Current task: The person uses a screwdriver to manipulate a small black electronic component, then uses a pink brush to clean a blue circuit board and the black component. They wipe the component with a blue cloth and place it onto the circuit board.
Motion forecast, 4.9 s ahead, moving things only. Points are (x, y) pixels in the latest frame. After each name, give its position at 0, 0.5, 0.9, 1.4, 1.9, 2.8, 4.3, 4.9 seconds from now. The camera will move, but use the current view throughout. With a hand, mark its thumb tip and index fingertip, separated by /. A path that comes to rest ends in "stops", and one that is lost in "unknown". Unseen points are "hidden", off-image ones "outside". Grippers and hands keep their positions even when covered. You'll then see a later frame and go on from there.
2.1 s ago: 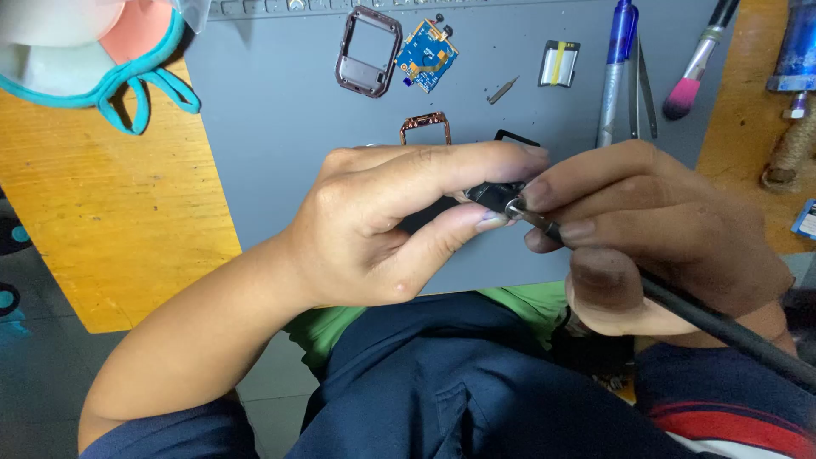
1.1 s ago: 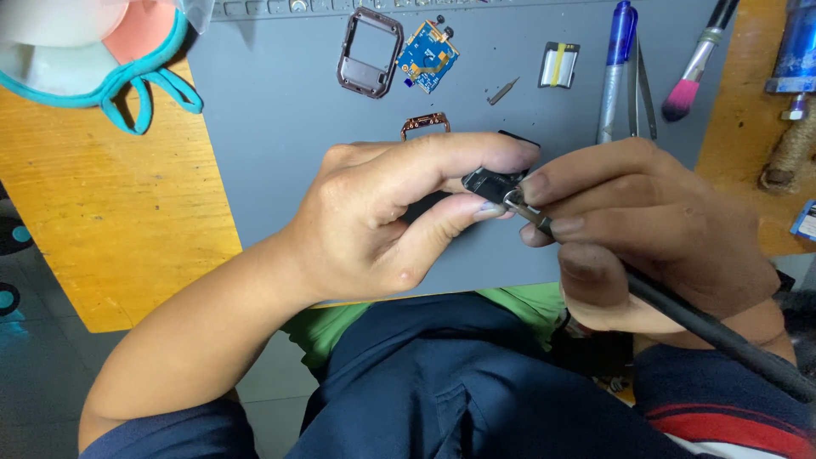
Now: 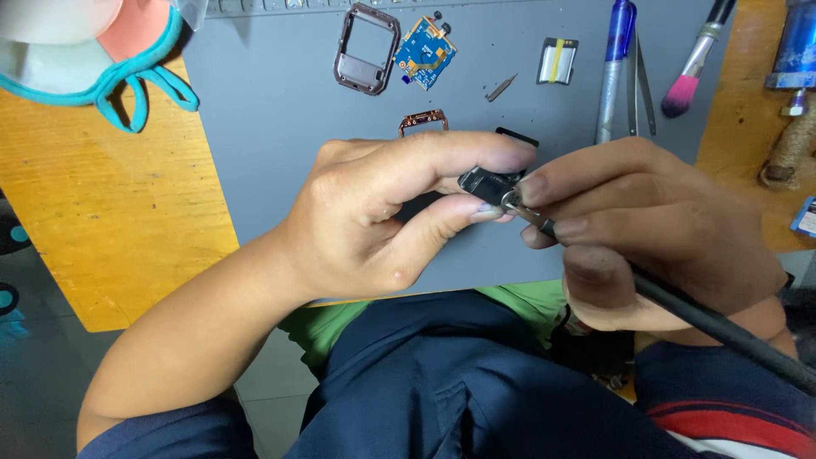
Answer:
right hand: (558, 255)/(546, 237) (557, 245)/(545, 237) (568, 260)/(549, 256) (562, 255)/(555, 258) (560, 256)/(546, 255) (566, 264)/(554, 261) (572, 268)/(569, 253) (575, 267)/(559, 255)

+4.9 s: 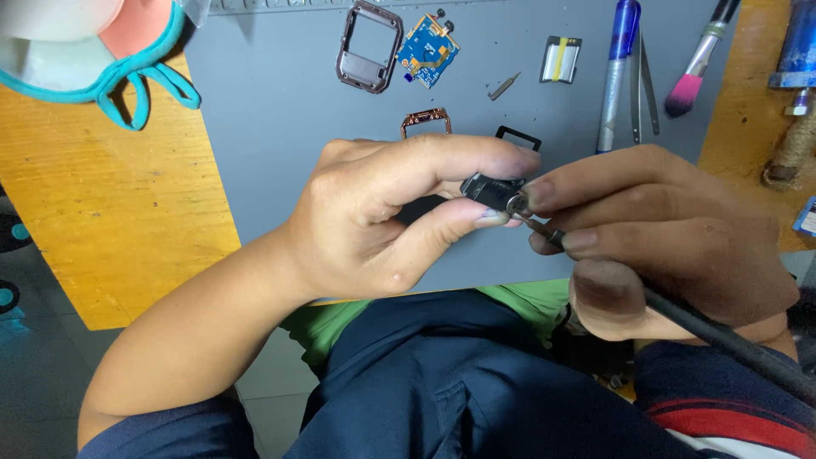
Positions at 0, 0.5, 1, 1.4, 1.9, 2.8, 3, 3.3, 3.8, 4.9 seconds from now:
dark precision screwdriver: (675, 311) (665, 312) (669, 313) (673, 314) (664, 313) (676, 306) (675, 311) (674, 303) (677, 311) (650, 258)
right hand: (582, 266)/(564, 254) (560, 262)/(552, 256) (573, 269)/(569, 248) (572, 263)/(577, 248) (565, 264)/(551, 264) (572, 258)/(547, 243) (569, 253)/(553, 248) (563, 238)/(547, 230) (568, 253)/(553, 248) (554, 223)/(601, 239)

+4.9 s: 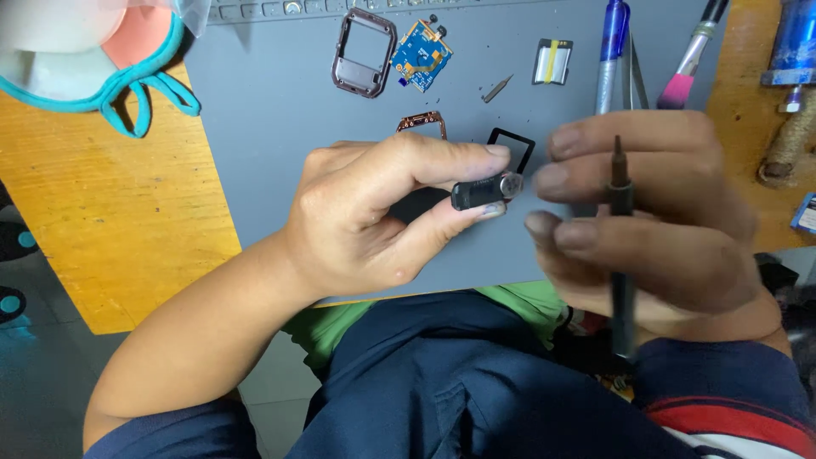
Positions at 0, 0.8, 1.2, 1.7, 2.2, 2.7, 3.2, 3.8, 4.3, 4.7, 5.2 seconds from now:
dark precision screwdriver: (621, 249) (591, 266) (668, 216) (636, 216) (624, 219) (653, 208) (651, 204) (612, 246) (609, 238) (607, 228) (648, 76)
small black component with metal ring: (486, 191) (487, 167) (476, 157) (488, 179) (489, 176) (497, 157) (493, 154) (515, 203) (507, 191) (492, 172) (407, 82)
left hand: (480, 202)/(487, 160) (482, 199)/(493, 142) (477, 199)/(480, 136) (487, 207)/(505, 174) (479, 198)/(503, 171) (469, 190)/(487, 130) (468, 181)/(488, 148) (489, 221)/(502, 194) (491, 209)/(491, 186) (483, 197)/(484, 175) (409, 104)/(379, 103)
right hand: (532, 218)/(574, 232) (521, 199)/(551, 236) (610, 136)/(653, 125) (514, 185)/(575, 149) (510, 185)/(578, 152) (550, 145)/(586, 126) (559, 161)/(600, 122) (550, 201)/(598, 211) (542, 198)/(589, 187) (534, 175)/(574, 174) (606, 27)/(603, 0)

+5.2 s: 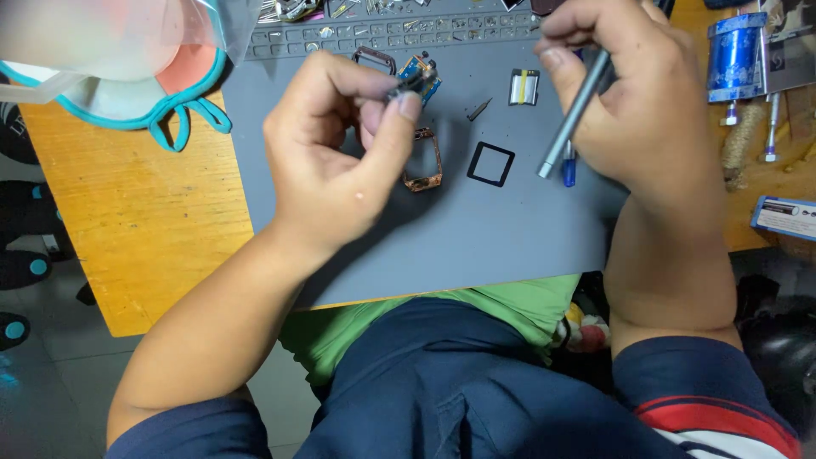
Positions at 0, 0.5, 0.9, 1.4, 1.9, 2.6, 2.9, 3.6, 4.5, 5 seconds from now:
dark precision screwdriver: (589, 83) (672, 39) (663, 50) (625, 42) (684, 28) (615, 114) hidden hidden (608, 94) (608, 94)
small black component with metal ring: (408, 89) (467, 199) (458, 208) (450, 218) stops
blue circuit board: (421, 77) (421, 77) (421, 77) (421, 77) (421, 77) (421, 77) (421, 77) (421, 77) (469, 48) outside
left hand: (411, 97)/(389, 96) (468, 215)/(490, 190) (458, 238)/(444, 231) (482, 194)/(490, 140) (449, 172)/(457, 147) (376, 195)/(361, 138) (390, 237)/(354, 164) (419, 118)/(382, 79) (470, 86)/(463, 39) outside
right hand: (555, 50)/(550, 30) outside/(672, 2) (643, 30)/(672, 38) (588, 48)/(616, 10) (675, 28)/outside (621, 69)/(602, 50) (501, 133)/(497, 93) (537, 73)/(544, 39) (657, 15)/outside (642, 55)/(672, 52)

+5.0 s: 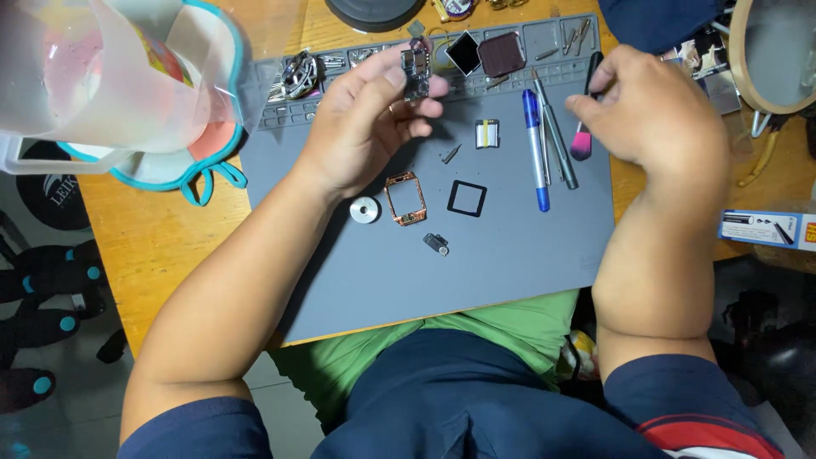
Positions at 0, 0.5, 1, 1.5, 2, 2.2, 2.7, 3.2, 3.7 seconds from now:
blue circuit board: (416, 70) (413, 67) (431, 91) (429, 100) (428, 98) (430, 93) (426, 95) stops
pink-bristled brush with black handle: (588, 106) (563, 47) (522, 82) (506, 102) (492, 109) (531, 77) (508, 102) (528, 95) (514, 104)
left hand: (400, 76)/(421, 56) (393, 79)/(420, 56) (414, 101)/(448, 75) (415, 104)/(444, 91) (411, 105)/(441, 89) stops
right hand: (574, 100)/(600, 96) (563, 54)/(577, 0) (525, 89)/(541, 71) (509, 116)/(514, 90) (491, 119)/(494, 97) (532, 90)/(545, 62) (506, 109)/(511, 91) (525, 113)/(535, 83) (514, 112)/(517, 93)

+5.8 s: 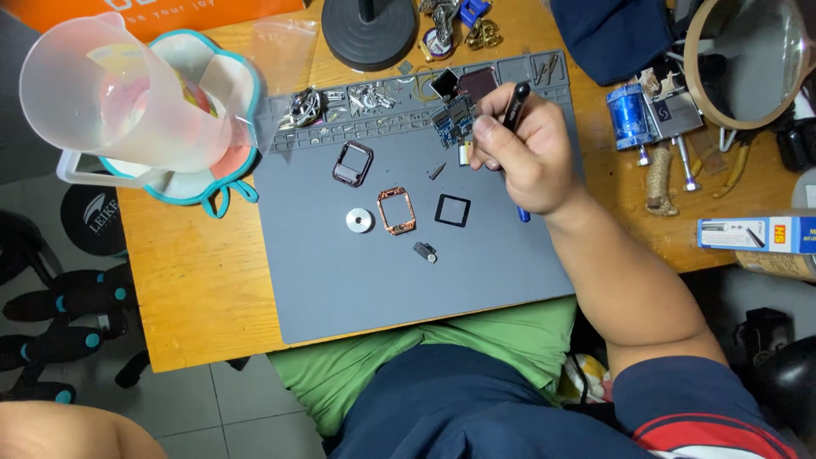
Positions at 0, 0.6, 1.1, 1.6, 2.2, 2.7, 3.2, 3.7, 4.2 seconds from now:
blue circuit board: (454, 122) (455, 116) (451, 124) (425, 134) (396, 112) (401, 106) stops
pink-bristled brush with black handle: (509, 122) (511, 119) (499, 129) (476, 134) (489, 119) (479, 107) (462, 111) (475, 108) (494, 87)
right hand: (478, 122)/(481, 125) (481, 114)/(481, 118) (474, 122)/(468, 126) (450, 134)/(449, 142) (500, 109)/(474, 115) (468, 108)/(470, 97) (448, 108)/(451, 99) (471, 106)/(466, 101) (488, 84)/(491, 75)

